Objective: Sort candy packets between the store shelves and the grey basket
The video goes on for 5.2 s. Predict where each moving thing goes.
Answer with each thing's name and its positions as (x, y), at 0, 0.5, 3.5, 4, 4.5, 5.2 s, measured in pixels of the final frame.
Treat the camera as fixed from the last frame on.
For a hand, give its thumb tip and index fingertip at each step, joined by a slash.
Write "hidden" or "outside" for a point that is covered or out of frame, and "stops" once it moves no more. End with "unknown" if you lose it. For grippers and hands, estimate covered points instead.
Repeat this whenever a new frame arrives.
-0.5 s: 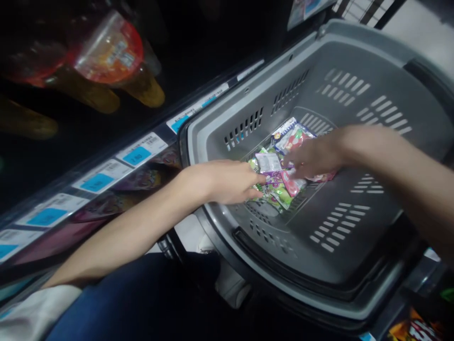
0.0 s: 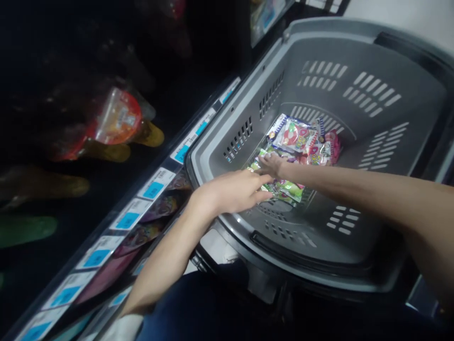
purple grape QQ candy packet: (267, 170) (264, 169) (247, 107) (241, 105) (239, 92) (248, 120)
left hand: (275, 194)/(271, 186) (276, 195)/(274, 189) (270, 144)/(245, 122) (264, 148)/(239, 122) (236, 127)/(200, 75) unknown
right hand: (269, 177)/(258, 170) (258, 144)/(262, 152) unknown

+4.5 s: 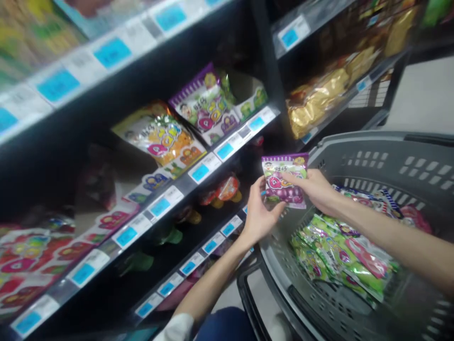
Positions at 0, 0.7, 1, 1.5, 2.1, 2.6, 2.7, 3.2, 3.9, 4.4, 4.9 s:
purple grape QQ candy packet: (285, 181) (294, 194) (302, 190) (289, 185) (289, 187) (293, 187) (295, 186) (294, 174) (200, 73) (192, 92) (187, 94)
left hand: (283, 199)/(266, 176) (234, 124)/(229, 119) (235, 128)/(227, 126) (232, 139)/(228, 126) (232, 139)/(228, 121) (233, 142)/(228, 111) (232, 137)/(229, 112) (232, 138)/(224, 128) (238, 127)/(234, 131) (235, 128)/(244, 131) (222, 130)/(231, 130)
right hand: (280, 176)/(279, 176) (286, 187)/(285, 188) (293, 184)/(293, 187) (279, 181)/(279, 181) (278, 185)/(278, 184) (284, 185)/(285, 186) (285, 184)/(288, 184) (291, 167)/(289, 163) (191, 44)/(197, 33) (205, 111)/(203, 86) (191, 108)/(192, 98)

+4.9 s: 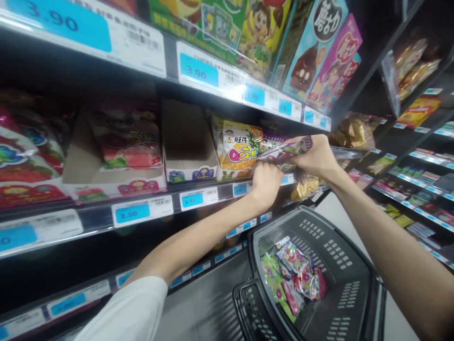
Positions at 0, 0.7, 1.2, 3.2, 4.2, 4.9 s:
purple grape QQ candy packet: (285, 149) (273, 151) (268, 154) hidden hidden (280, 162)
pink peach QQ candy packet: (292, 296) (292, 296) (292, 296) (292, 296) (290, 273) (287, 260)
left hand: (274, 174)/(273, 175) (271, 177)/(269, 173) (281, 189)/(276, 187) (315, 336)/(298, 324) (292, 265)/(290, 258) (285, 274)/(287, 243)
right hand: (281, 157)/(283, 151) (286, 158)/(277, 154) (271, 164)/(264, 152) unknown

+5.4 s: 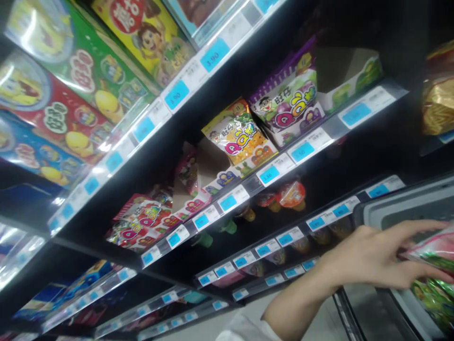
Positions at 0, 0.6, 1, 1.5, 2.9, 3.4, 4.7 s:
pink peach QQ candy packet: (434, 250) outside outside outside outside outside outside
left hand: (447, 277)/(443, 220) (447, 277)/(432, 225) outside/(441, 229) (430, 248)/(399, 208) (435, 260)/(413, 237) (436, 265)/(409, 223) (419, 279)/outside

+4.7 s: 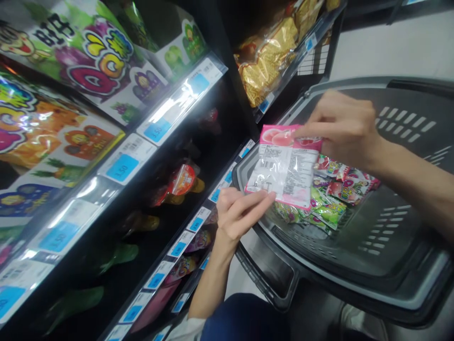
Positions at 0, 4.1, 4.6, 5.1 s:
pink peach QQ candy packet: (285, 166) outside outside outside
left hand: (260, 202)/(274, 199) outside/(2, 238) outside unknown

